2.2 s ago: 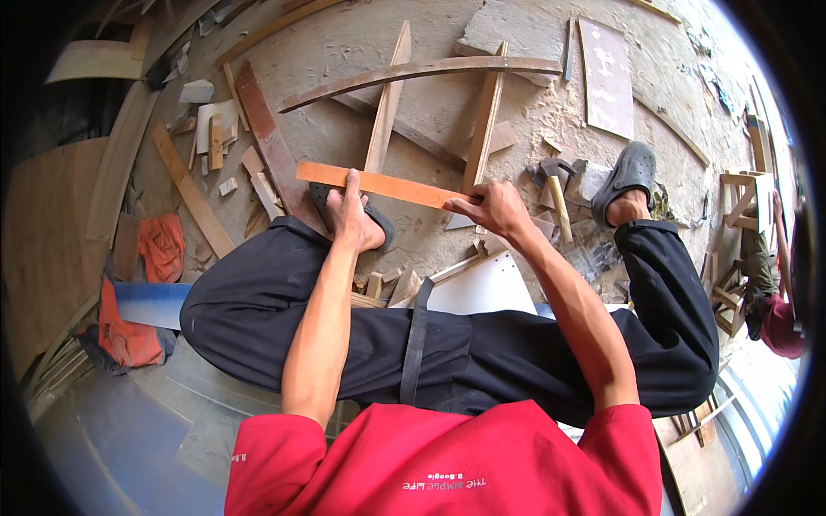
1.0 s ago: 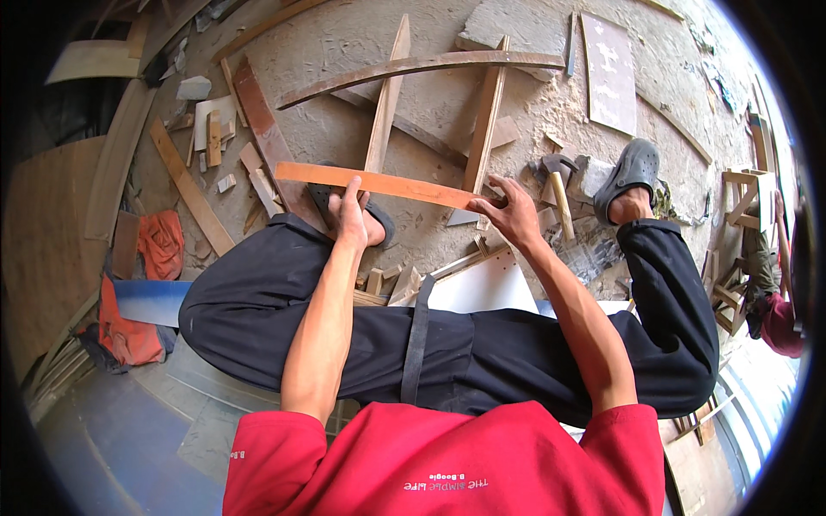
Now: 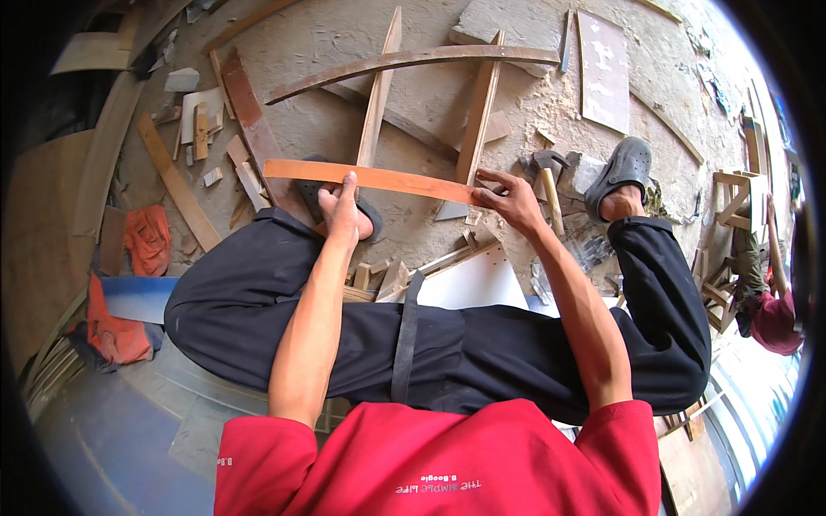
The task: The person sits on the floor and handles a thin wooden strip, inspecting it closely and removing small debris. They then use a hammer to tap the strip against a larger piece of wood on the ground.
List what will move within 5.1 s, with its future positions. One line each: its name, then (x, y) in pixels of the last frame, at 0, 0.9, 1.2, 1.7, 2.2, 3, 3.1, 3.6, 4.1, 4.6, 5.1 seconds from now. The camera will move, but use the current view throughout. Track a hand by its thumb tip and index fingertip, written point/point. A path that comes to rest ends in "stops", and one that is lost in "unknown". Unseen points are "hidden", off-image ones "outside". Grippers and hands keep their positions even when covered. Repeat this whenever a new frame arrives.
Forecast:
right hand: (477, 193)/(481, 173) (482, 195)/(482, 175) (482, 195)/(480, 176) (482, 193)/(480, 176) (483, 193)/(483, 176) (484, 192)/(484, 177) (484, 191)/(484, 177) (501, 171)/(496, 163) (505, 168)/(504, 158) (484, 184)/(484, 183) (475, 194)/(478, 195)

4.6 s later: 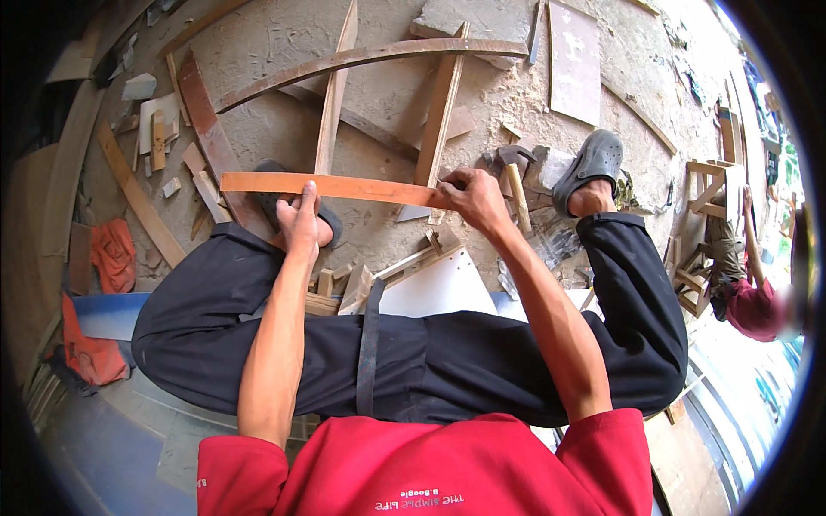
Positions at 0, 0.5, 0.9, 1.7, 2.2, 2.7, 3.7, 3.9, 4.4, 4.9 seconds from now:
right hand: (445, 185)/(446, 183) (436, 196)/(439, 196) stops

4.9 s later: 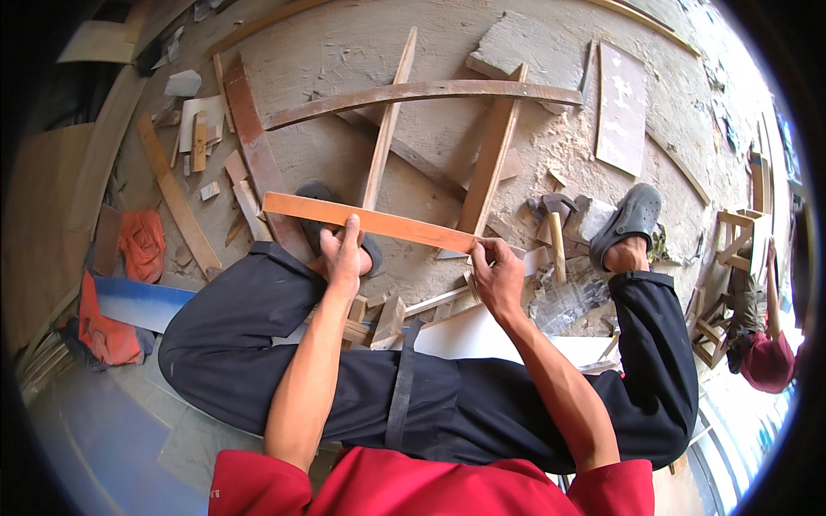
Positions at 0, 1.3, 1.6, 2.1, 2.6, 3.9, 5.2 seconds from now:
thin orange wooden strip: (394, 226) (398, 227) (397, 227) (397, 227) (397, 228) (398, 226) (616, 153)
left hand: (353, 217)/(348, 216) (352, 216)/(345, 215) (353, 217)/(345, 217) (354, 216)/(346, 217) (354, 216)/(346, 216) (352, 211)/(348, 212) (465, 71)/(434, 55)
right hand: (478, 246)/(481, 244) (476, 246)/(480, 247) (476, 247)/(479, 247) (477, 246)/(480, 246) (476, 244)/(480, 246) (472, 254)/(476, 254) (755, 275)/(745, 261)

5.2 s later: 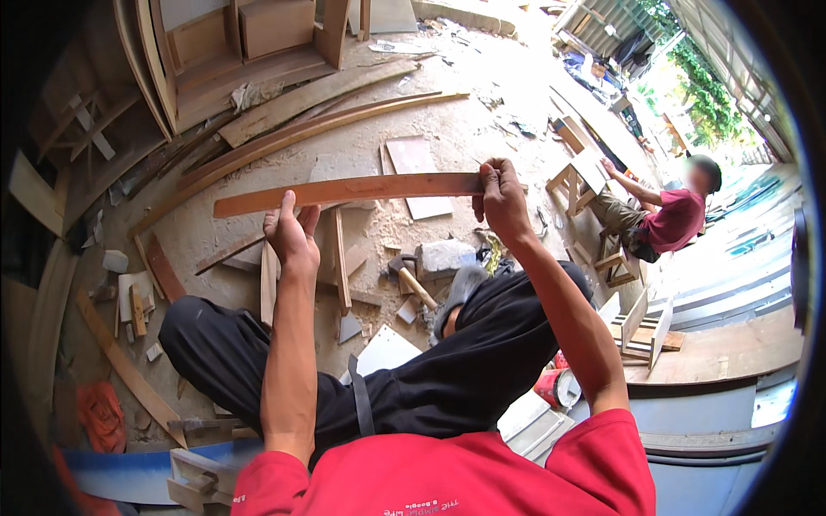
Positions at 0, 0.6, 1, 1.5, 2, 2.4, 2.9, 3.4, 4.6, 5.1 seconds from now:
thin orange wooden strip: (361, 188) (412, 204) (401, 205) (390, 240) (373, 268) (374, 277) (376, 279) (374, 283) (368, 266) (376, 265)
small metal nail: hidden hidden hidden (425, 197) (397, 229) (390, 231) (390, 230) (390, 236) (387, 229) (383, 230)
left hand: (290, 194)/(278, 195) (398, 235)/(384, 226) (415, 196)/(406, 200) (408, 210)/(396, 210) (387, 245)/(383, 243) (389, 253)/(385, 247) (393, 255)/(389, 248) (392, 261)/(388, 256) (370, 236)/(379, 243) (383, 236)/(389, 244)
right hand: (481, 167)/(477, 170) (443, 159)/(443, 156) (490, 146)/(483, 150) (432, 203)/(432, 200) (405, 237)/(405, 229) (396, 242)/(401, 232) (398, 248)/(401, 230) (400, 255)/(399, 234) (394, 233)/(399, 228) (393, 235)/(400, 235)

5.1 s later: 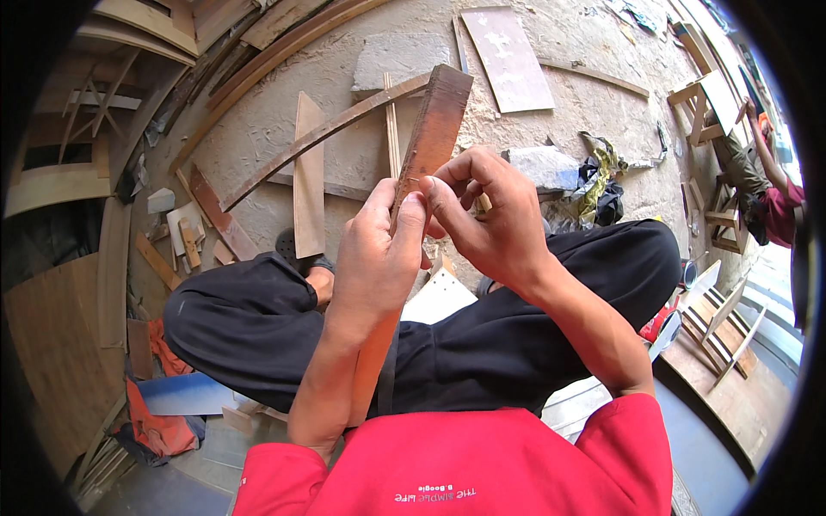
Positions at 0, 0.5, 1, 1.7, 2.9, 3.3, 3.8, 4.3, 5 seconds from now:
thin orange wooden strip: (403, 239) (404, 242) (402, 244) (373, 243) (324, 234) (364, 236) (387, 237) (310, 238) (348, 168)
small metal nail: (414, 179) (414, 185) (423, 190) hidden hidden (394, 182) (389, 176) hidden hidden
left hand: (413, 191)/(431, 195) (415, 196)/(424, 203) (412, 196)/(424, 207) (371, 192)/(391, 196) (315, 182)/(342, 186) (359, 183)/(379, 195) (393, 186)/(407, 197) (291, 180)/(321, 186) (269, 100)/(295, 91)
right hand: (432, 189)/(446, 186) (428, 194)/(448, 193) (431, 196)/(448, 198) (440, 186)/(448, 188) (450, 184)/(456, 185) (410, 186)/(415, 185) (405, 186)/(409, 179) (446, 187)/(450, 185) (380, 217)/(392, 224)

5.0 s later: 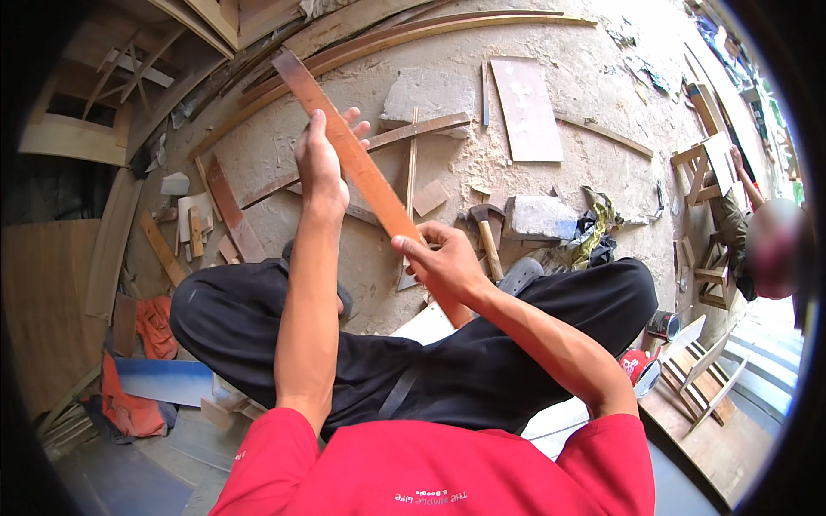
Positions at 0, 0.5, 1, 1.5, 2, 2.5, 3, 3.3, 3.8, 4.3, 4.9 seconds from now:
thin orange wooden strip: (374, 191) (523, 166) (527, 174) (510, 147) (511, 124) stops
wooden frame with curved rail: (368, 144) (366, 147) (353, 130) (331, 123) (348, 119) (357, 99) stops
dark brown wooden stick: hidden hidden hidden hidden hidden hidden (558, 380) (558, 380) (544, 374) (684, 346) (691, 212)
left hand: (316, 114)/(339, 110) (350, 136)/(353, 155) (337, 116)/(334, 121) (326, 93)/(324, 101) (356, 97)/(349, 109) (462, 120)/(440, 101) (579, 207)/(570, 187) (566, 204)/(556, 187) (524, 192)/(517, 182) (569, 222)/(564, 207) (540, 254)/(547, 198)
right hand: (399, 239)/(405, 249) (510, 194)/(515, 208) (511, 189)/(516, 204) (506, 164)/(519, 176) (517, 134)/(530, 139) (601, 195)/(597, 192) (663, 341)/(663, 334) (610, 372)/(611, 373) (544, 369)/(546, 375) (677, 334)/(677, 341) (708, 189)/(702, 192)

